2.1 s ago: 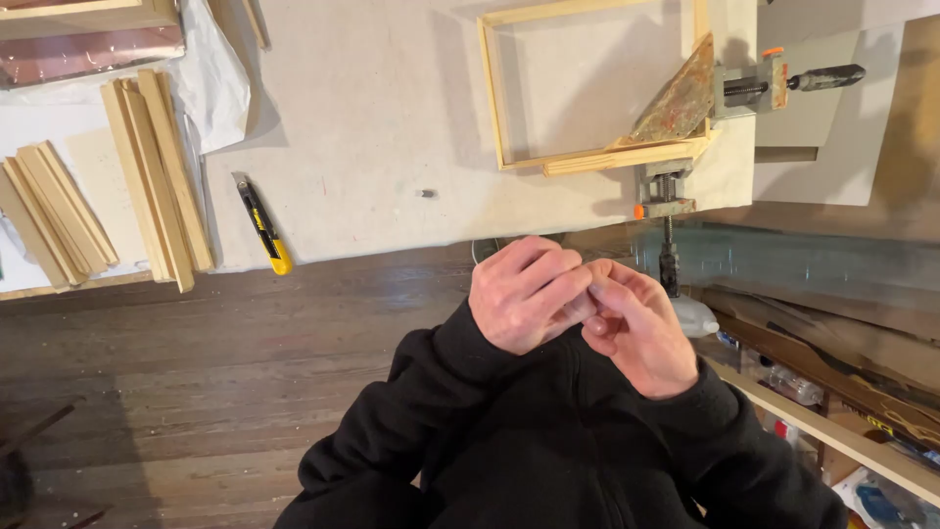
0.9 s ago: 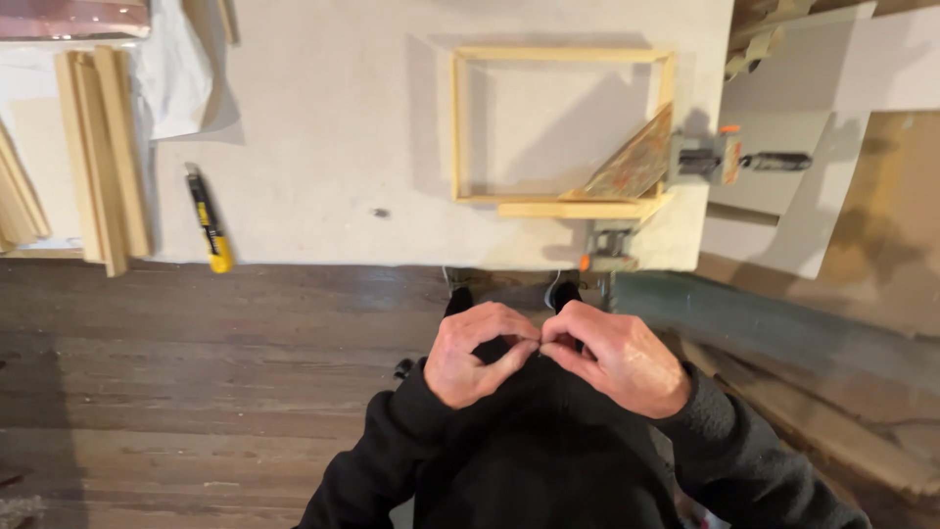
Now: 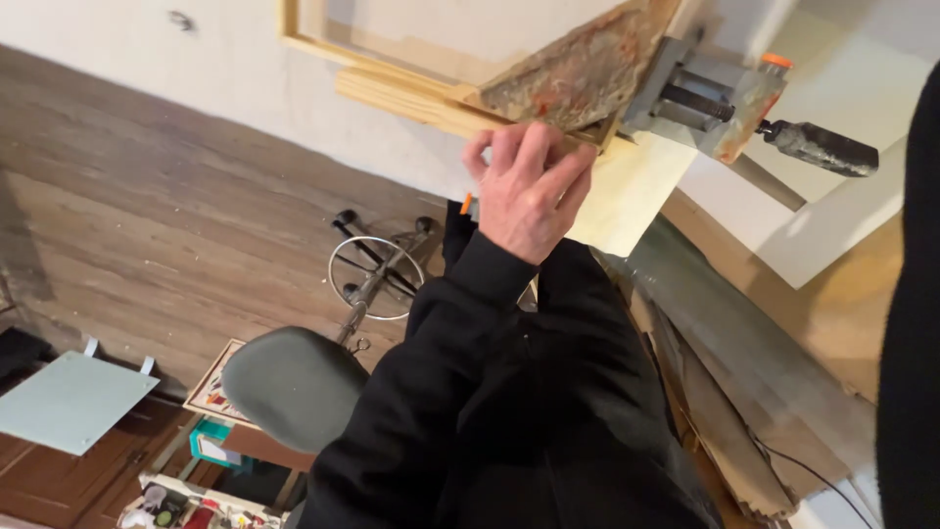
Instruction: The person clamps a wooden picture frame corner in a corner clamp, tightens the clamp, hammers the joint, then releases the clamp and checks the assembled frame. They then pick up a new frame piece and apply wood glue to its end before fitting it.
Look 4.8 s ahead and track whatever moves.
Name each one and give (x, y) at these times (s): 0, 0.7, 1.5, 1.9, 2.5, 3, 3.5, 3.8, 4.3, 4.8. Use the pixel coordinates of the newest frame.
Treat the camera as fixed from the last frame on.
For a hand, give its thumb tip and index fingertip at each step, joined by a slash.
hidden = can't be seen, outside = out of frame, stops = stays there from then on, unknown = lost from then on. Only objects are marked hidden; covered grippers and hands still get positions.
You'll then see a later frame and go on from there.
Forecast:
wooden-handled hammer: hidden hidden (680, 237) (650, 230) (649, 223) (694, 227) (748, 193) (658, 193) (624, 185) (689, 181)
left hand: (585, 169)/(588, 156) (584, 161)/(580, 153) (578, 162)/(570, 157) (576, 163)/(568, 157) (572, 161)/(563, 159) (568, 149)/(564, 147) (550, 110)/outside (546, 125)/(549, 10) (546, 120)/(538, 3) (544, 115)/(538, 5)

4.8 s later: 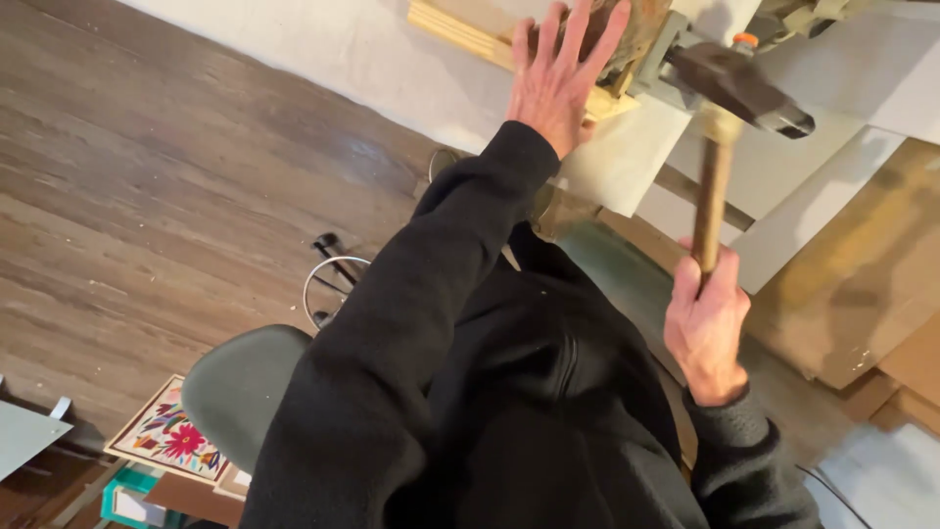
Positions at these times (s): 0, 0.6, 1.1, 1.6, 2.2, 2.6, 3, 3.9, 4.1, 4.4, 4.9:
wooden-handled hammer: (715, 169) (664, 161) (777, 129) hidden hidden hidden hidden hidden hidden hidden hidden
black clamp screw handle: (786, 118) (786, 118) (786, 118) (786, 118) (800, 97) (810, 96) (832, 98) (817, 103) (806, 118) (823, 95) (809, 103)
black clamp screw handle: hidden hidden hidden (505, 235) (488, 232) (496, 242) (490, 242) (494, 241) (493, 245) (495, 245) (488, 248)
left hand: (585, 109)/outside (581, 116)/outside (581, 119)/outside (523, 238)/(482, 190) (509, 230)/(495, 245) (514, 242)/(484, 260) (515, 246)/(487, 233) (492, 249)/(493, 249) (506, 257)/(484, 243) (488, 255)/(496, 257) (490, 253)/(490, 247)
right hand: (677, 249)/(684, 236) (665, 237)/(669, 228) (762, 208)/(753, 198) outside (710, 151)/(731, 159) (727, 125)/(756, 121) (800, 102)/(756, 164) (793, 132)/(753, 163) (797, 128)/(766, 160) (773, 151)/(774, 138) (801, 138)/(765, 145)

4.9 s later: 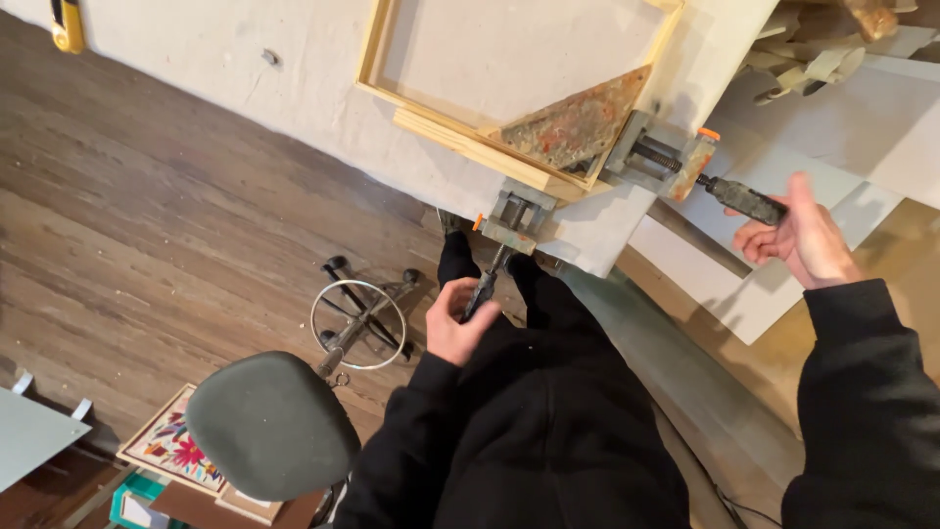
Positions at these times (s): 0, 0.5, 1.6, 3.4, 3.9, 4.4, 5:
rectangular wooden picture frame: (519, 62) (519, 62) (519, 62) outside outside outside outside
paint-stained triangular plate: (579, 125) (579, 125) outside outside stops
black clamp screw handle: (748, 201) (744, 205) (727, 122) stops
black clamp screw handle: (479, 295) (474, 296) (438, 250) stops
left hand: (483, 298)/(484, 290) (459, 284)/(475, 297) (476, 52)/outside unknown
right hand: (783, 198)/(749, 202) (740, 219)/(757, 195) (675, 96)/(688, 80) (367, 122)/(390, 99) outside outside outside

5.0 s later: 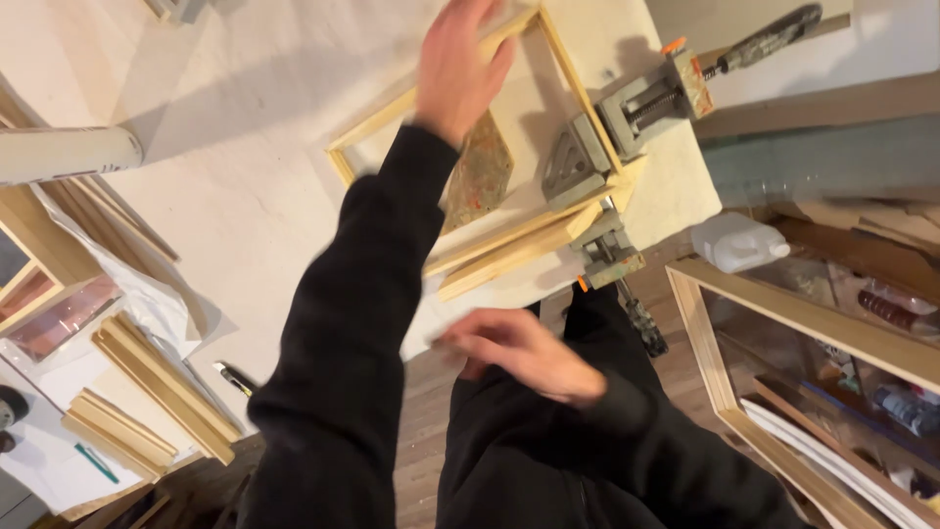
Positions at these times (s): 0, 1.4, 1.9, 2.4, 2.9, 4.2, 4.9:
rectangular wooden picture frame: (477, 140) (515, 139) (516, 146) (511, 157) (509, 160) (503, 169) (494, 165)
paint-stained triangular plate: (479, 173) (610, 149) (605, 154) (605, 190) (596, 193) (588, 156) (588, 156)
black clamp screw handle: (645, 326) (645, 326) (645, 326) (645, 326) (645, 326) (664, 336) (648, 330)
short mitred wooden strip: (535, 242) (535, 242) (535, 242) (560, 243) (564, 244) (617, 216) (608, 237)
left hand: (507, 47)/(494, 20) (596, 156)/(586, 119) (589, 165)/(579, 131) (531, 279)/(529, 235) (526, 275)/(530, 242) (578, 263)/(603, 226) (597, 248)/(595, 231)
right hand: (470, 337)/(448, 330) (611, 66)/(601, 34) (626, 61)/(617, 40) (639, 214)/(575, 174) (633, 212)/(572, 190) (656, 364)/(672, 323) (646, 353)/(669, 327)

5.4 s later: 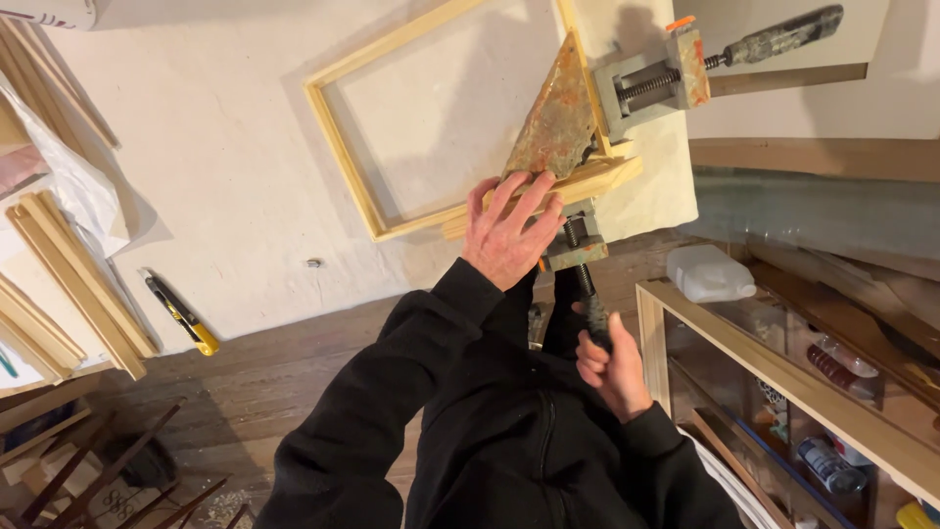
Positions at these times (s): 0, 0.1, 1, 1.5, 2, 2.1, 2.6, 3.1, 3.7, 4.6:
rectangular wooden picture frame: (463, 109) (463, 109) (463, 109) (463, 109) (463, 109) (463, 109) (463, 109) (463, 109) (467, 93) (460, 87)
left hand: (556, 217)/(553, 198) (554, 216)/(550, 198) (554, 215)/(551, 196) (555, 214)/(551, 196) (554, 212)/(551, 195) (552, 212)/(549, 195) (555, 211)/(552, 192) (598, 204)/(611, 155) (601, 201)/(611, 152) (596, 196)/(604, 154)
right hand: (603, 320)/(585, 303) (611, 315)/(576, 305) (583, 325)/(602, 297) (603, 311)/(588, 309) (602, 306)/(570, 314) (609, 306)/(575, 311) (611, 297)/(578, 321) outside outside (762, 52)/outside

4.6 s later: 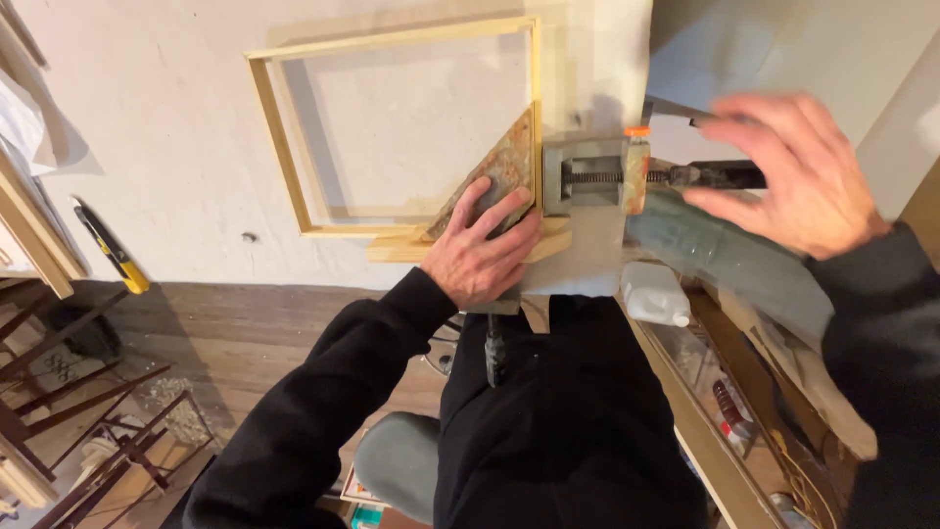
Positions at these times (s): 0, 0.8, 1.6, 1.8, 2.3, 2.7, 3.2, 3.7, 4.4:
black clamp screw handle: (495, 357) (495, 357) (495, 357) (495, 357) (495, 357) (495, 357) (495, 357) (489, 369) (480, 372)
left hand: (519, 265)/(533, 230) (524, 265)/(539, 232) (523, 266)/(537, 231) (523, 267)/(537, 233) (523, 270)/(538, 232) (525, 271)/(536, 233) (516, 278)/(515, 245) (509, 277)/(506, 247) (510, 274)/(506, 248)
right hand: (692, 190)/(712, 130) (735, 196)/(734, 167) (727, 156)/(716, 164) (720, 187)/(718, 162) (729, 161)/(718, 159) (693, 192)/(705, 152) (534, 359)/(521, 353) (487, 390)/(481, 373) (692, 243)/(732, 201)

